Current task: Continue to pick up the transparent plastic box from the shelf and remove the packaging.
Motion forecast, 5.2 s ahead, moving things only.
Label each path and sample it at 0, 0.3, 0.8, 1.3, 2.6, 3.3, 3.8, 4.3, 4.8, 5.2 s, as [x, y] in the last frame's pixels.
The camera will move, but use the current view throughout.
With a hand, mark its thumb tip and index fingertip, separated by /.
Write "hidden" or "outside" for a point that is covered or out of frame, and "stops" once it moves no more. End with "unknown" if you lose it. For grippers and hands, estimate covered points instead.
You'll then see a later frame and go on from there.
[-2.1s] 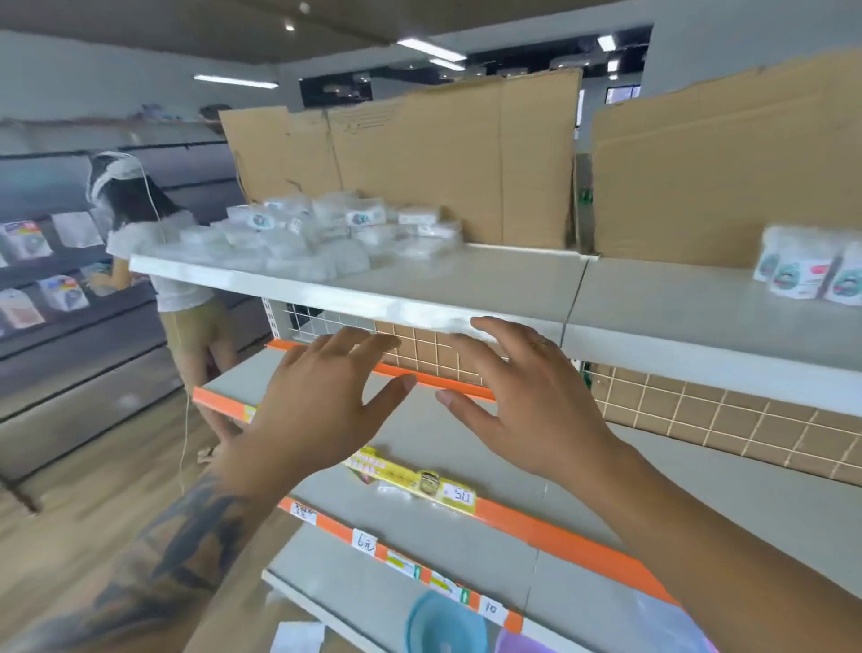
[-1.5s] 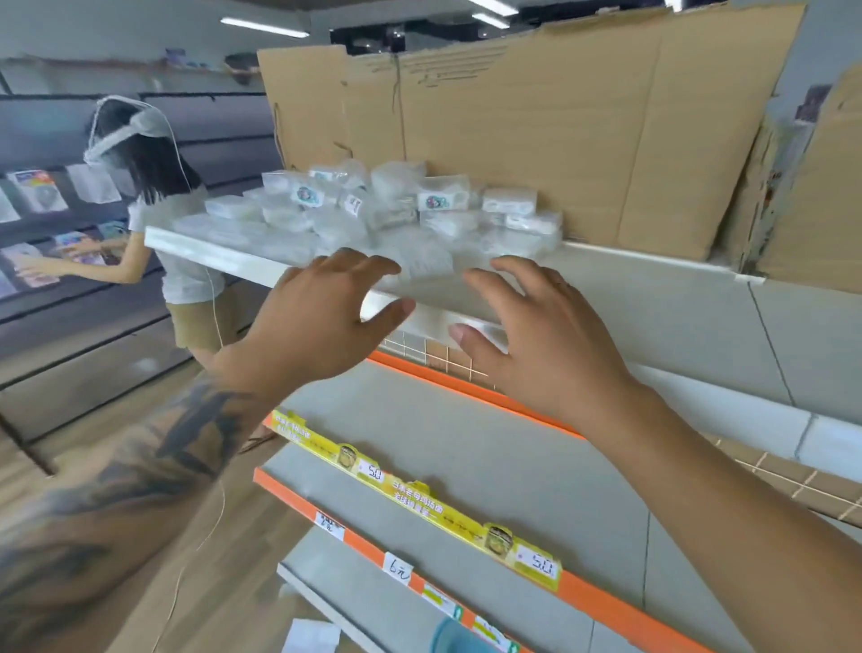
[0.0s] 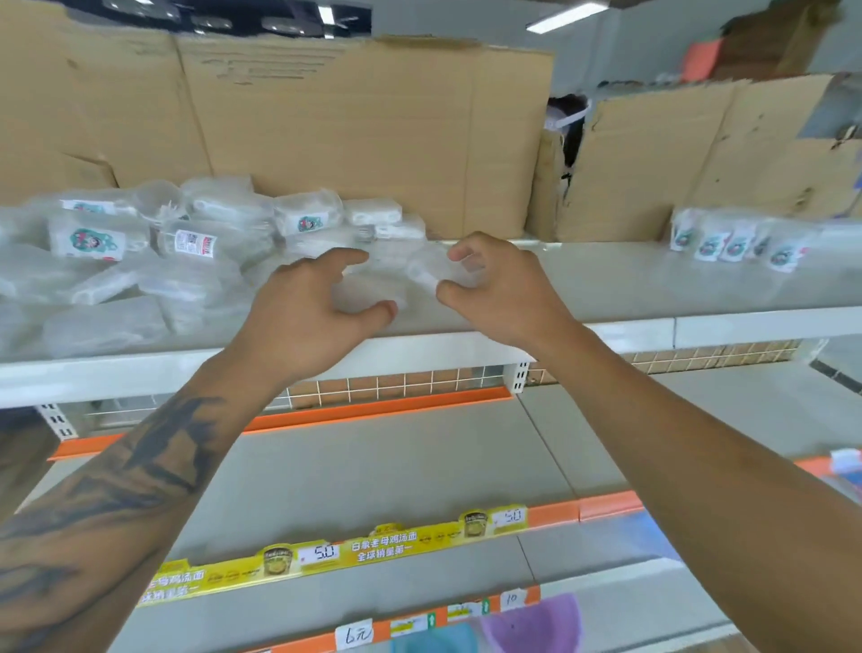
clear rectangular plastic box: [370, 287] [571, 316] outside outside outside outside outside outside outside outside
clear rectangular plastic box: [442, 268] [655, 308] outside outside outside outside outside outside outside outside
left hand: [397, 300]/[370, 251] [596, 335]/[565, 273] outside outside outside outside outside outside outside outside
right hand: [436, 287]/[445, 258] [645, 329]/[644, 294] outside outside outside outside outside outside outside outside

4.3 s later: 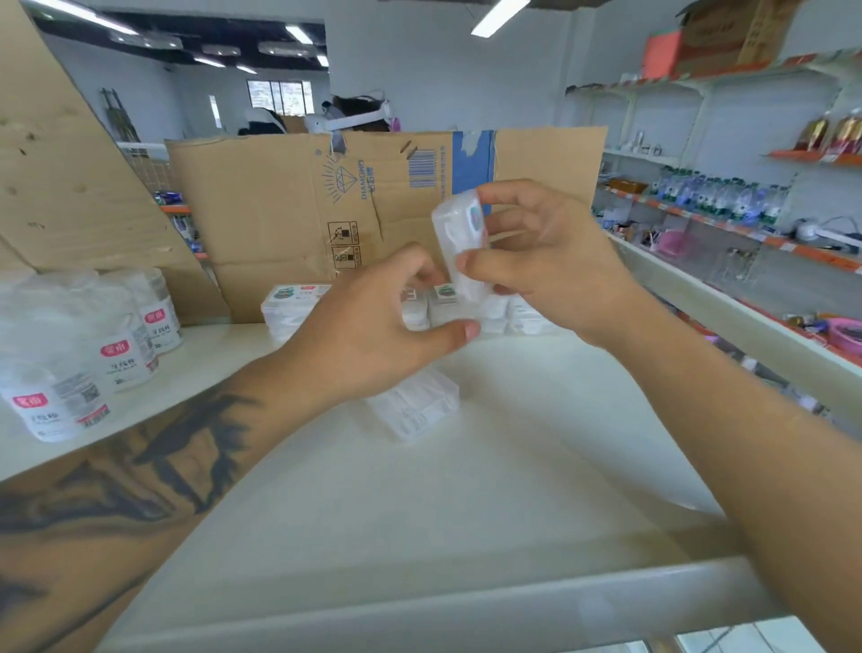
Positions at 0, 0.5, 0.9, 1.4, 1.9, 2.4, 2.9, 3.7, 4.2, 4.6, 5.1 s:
clear rectangular plastic box: [415, 401] [436, 401] [453, 401] [412, 385] [443, 341] [444, 321] [460, 328] [625, 352] [612, 337] [622, 336] [634, 335]
clear rectangular plastic box: [462, 245] [600, 283] [592, 294] hidden hidden hidden [613, 291] stops
left hand: [478, 330]/[446, 295] [511, 382]/[499, 326] [516, 441]/[518, 377] [413, 423]/[457, 347] [432, 327]/[440, 323] [423, 303]/[443, 299] [460, 377]/[453, 312] [540, 489]/[550, 409] [543, 495]/[556, 410] [536, 450]/[526, 392] [503, 517]/[456, 443]
right hand: [460, 266]/[472, 202] [636, 298]/[587, 255] [626, 303]/[578, 285] [568, 275]/[544, 244] [501, 352]/[468, 315] [477, 324]/[480, 275] [474, 372]/[461, 317] [660, 366]/[604, 341] [640, 355]/[612, 327] [589, 362]/[592, 305] [561, 431]/[559, 393]

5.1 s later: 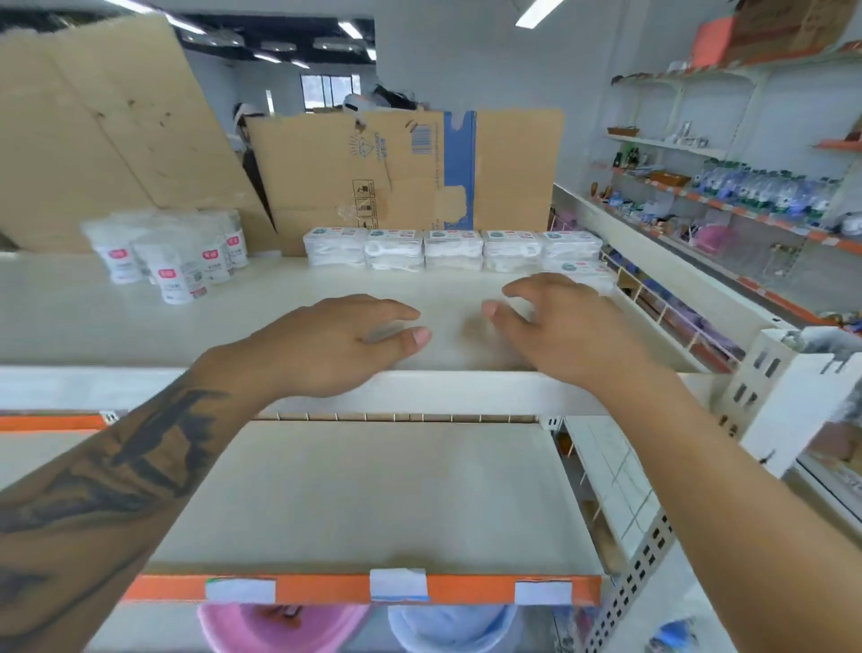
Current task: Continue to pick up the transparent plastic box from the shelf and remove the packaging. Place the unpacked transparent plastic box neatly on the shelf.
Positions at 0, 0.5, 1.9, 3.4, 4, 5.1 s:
left hand: [430, 326]/[422, 314] [40, 527]/[104, 430] outside outside outside outside
right hand: [486, 303]/[502, 295] [167, 472]/[252, 395] outside outside outside [14, 327]/[55, 271]

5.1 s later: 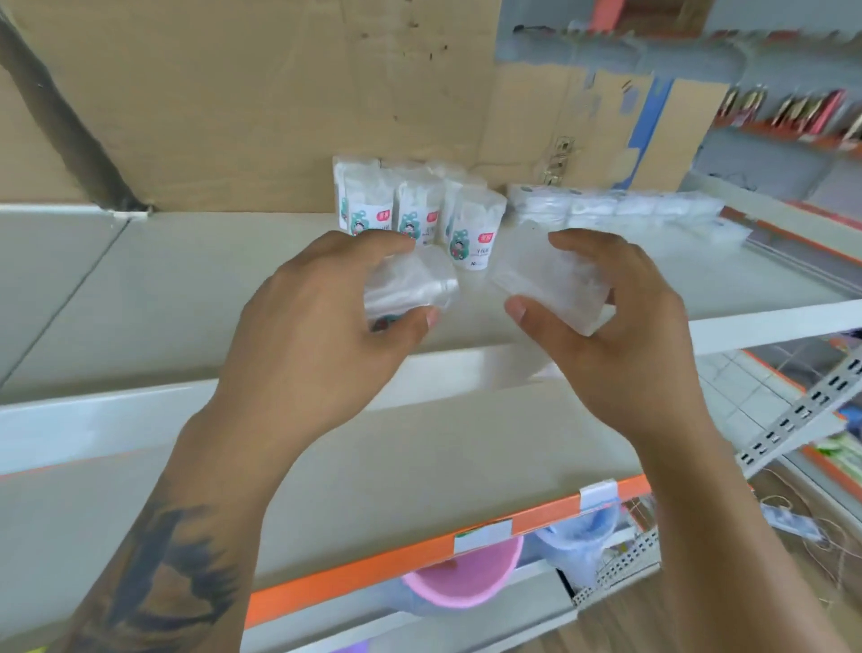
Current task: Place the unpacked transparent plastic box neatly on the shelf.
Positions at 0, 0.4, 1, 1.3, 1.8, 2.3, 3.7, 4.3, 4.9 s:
clear round labeled plastic container: [408, 284] [463, 254] [519, 234] [515, 219] [447, 206] [426, 230] stops
clear rectangular plastic box: [550, 276] [586, 260] [596, 285] [596, 285] [596, 285] [596, 285] [596, 285] [596, 285] [654, 292]
left hand: [437, 305]/[415, 240] [502, 267]/[471, 210] [548, 215]/[512, 213] [529, 205]/[511, 222] [489, 328]/[418, 302] [482, 341]/[422, 324] [443, 223]/[430, 188] [467, 221]/[452, 168] [608, 307]/[612, 263]
right hand: [517, 304]/[552, 242] [561, 286]/[587, 254] [574, 211]/[567, 184] [552, 185]/[540, 174] [451, 202]/[442, 162] [429, 225]/[419, 187] [479, 232]/[471, 195] [493, 233]/[485, 181] [637, 308]/[631, 283]

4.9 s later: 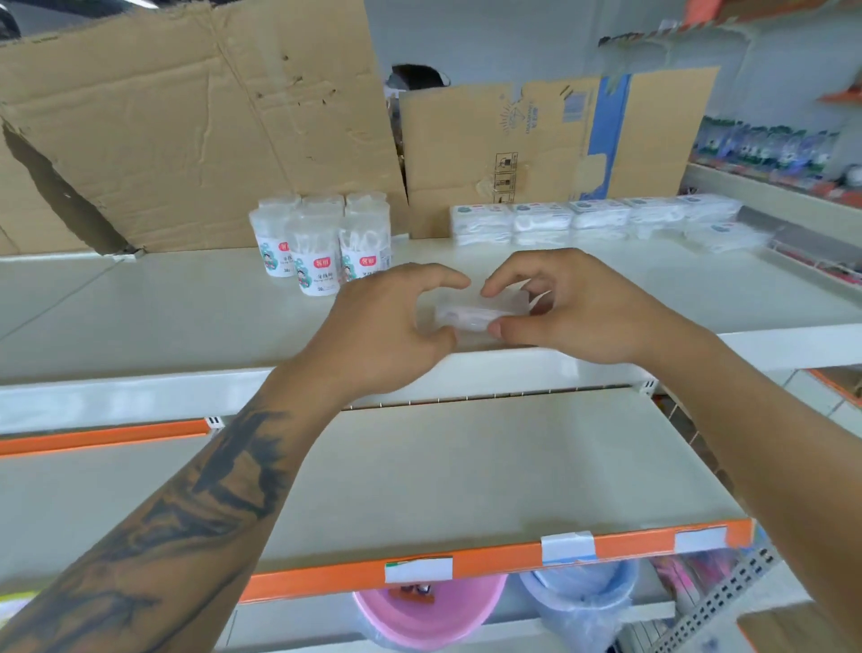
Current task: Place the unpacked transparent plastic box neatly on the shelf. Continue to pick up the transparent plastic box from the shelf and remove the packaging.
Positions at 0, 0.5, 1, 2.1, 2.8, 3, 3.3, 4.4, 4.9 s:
clear rectangular plastic box: [481, 312] [596, 278] [594, 225] [680, 236] [667, 238] [669, 238] [696, 242] hidden hidden
left hand: [458, 329]/[470, 282] [555, 284]/[553, 273] [563, 254]/[541, 215] [758, 308]/[692, 286] [751, 317]/[690, 293] [763, 313]/[685, 294] [747, 310]/[670, 300] outside outside
right hand: [487, 330]/[483, 302] [630, 245]/[607, 262] [621, 207]/[607, 203] [686, 256]/[671, 219] [682, 249]/[668, 227] [674, 253]/[666, 227] [692, 247]/[681, 218] [61, 612]/outside outside

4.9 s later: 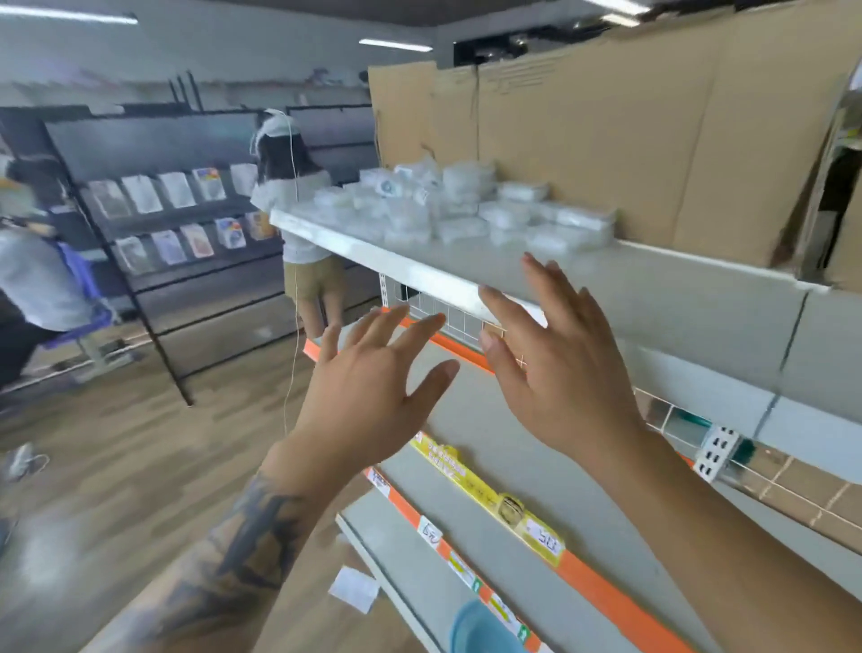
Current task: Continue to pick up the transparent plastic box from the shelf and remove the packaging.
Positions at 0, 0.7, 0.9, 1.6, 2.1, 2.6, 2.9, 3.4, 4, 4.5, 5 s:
clear plastic container with red label: hidden hidden hidden [444, 199] [453, 192] [678, 368] outside hidden outside hidden hidden
translucent plastic box: [506, 214] [506, 214] [506, 214] [502, 215] [524, 218] [805, 351] outside hidden hidden hidden hidden
left hand: [452, 359]/[439, 315] [434, 208]/[435, 183] [436, 192]/[436, 173] [437, 204]/[441, 191] [456, 205]/[458, 175] [698, 412]/[740, 334] outside unknown
right hand: [494, 334]/[491, 296] [464, 210]/[483, 180] [478, 202]/[504, 177] [479, 215]/[500, 203] [494, 226]/[518, 203] [739, 381]/[806, 329] outside unknown

